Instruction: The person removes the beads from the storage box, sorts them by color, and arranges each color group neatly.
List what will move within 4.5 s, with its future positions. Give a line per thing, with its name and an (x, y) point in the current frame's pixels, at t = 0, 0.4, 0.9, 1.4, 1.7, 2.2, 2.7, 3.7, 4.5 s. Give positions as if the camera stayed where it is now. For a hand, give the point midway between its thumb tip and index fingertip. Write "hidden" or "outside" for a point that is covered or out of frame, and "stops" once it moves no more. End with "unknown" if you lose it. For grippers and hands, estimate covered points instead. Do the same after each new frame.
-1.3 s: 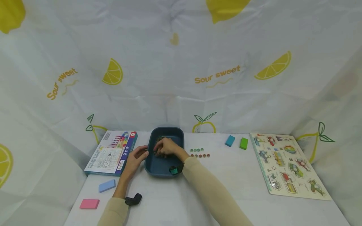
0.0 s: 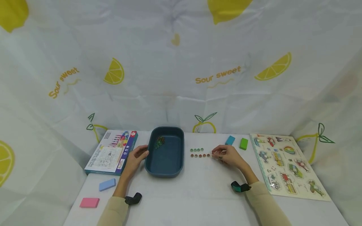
green glass bead: hidden hidden hidden hidden (157, 149) (180, 136) (208, 148) hidden (206, 149)
right hand: (217, 155) (215, 151) (169, 138) (160, 149) (159, 150) (184, 138) (213, 148) (177, 135) (158, 160)

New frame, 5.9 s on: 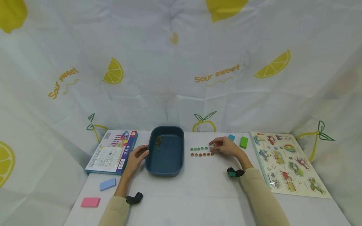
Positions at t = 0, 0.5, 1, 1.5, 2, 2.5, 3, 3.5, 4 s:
green glass bead: hidden hidden hidden (159, 149) (173, 140) (215, 148) stops
right hand: (215, 147) (177, 130) (161, 147) (162, 150) (177, 140) (219, 151) (219, 149) (194, 135) (163, 141)

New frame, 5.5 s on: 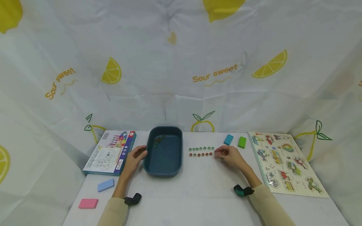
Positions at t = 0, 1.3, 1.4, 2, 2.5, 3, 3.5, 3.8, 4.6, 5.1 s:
green glass bead: hidden hidden hidden (155, 148) (178, 136) (219, 147) stops
right hand: (219, 155) (166, 137) (162, 138) (158, 147) (182, 137) (223, 148) (221, 146) (209, 138) (160, 141) (160, 143)

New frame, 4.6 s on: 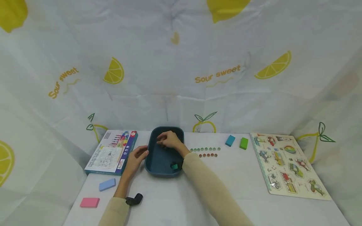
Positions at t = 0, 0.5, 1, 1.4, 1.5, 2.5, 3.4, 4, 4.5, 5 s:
green glass bead: hidden (158, 144) (184, 134) (220, 145) (225, 148) stops
red glass bead: hidden hidden hidden hidden hidden hidden hidden (161, 143) (186, 137) (220, 155)
right hand: (161, 141) (161, 143) (187, 135) (224, 146) (229, 149) (208, 136) (164, 141) (164, 142) (190, 139) (224, 155)

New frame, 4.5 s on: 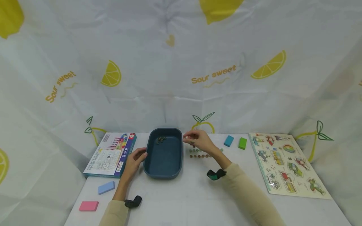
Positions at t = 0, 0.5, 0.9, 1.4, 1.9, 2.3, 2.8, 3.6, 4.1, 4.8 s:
red glass bead: (184, 137) (219, 155) stops
red glass bead: hidden hidden hidden hidden hidden hidden hidden (158, 144) (191, 142) (223, 157)
right hand: (188, 140) (222, 156) (222, 158) (199, 143) (162, 138) (160, 141) (162, 146) (161, 143) (195, 144) (227, 157)

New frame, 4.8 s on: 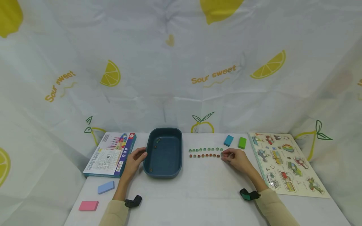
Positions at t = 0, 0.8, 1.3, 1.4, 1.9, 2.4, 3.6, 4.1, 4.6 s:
red glass bead: (152, 168) (152, 168) (152, 168) (152, 168) (152, 170) (161, 155) (227, 157) stops
right hand: (227, 157) (184, 142) (155, 160) (156, 164) (157, 171) (165, 156) (231, 153) (185, 135) (162, 140)

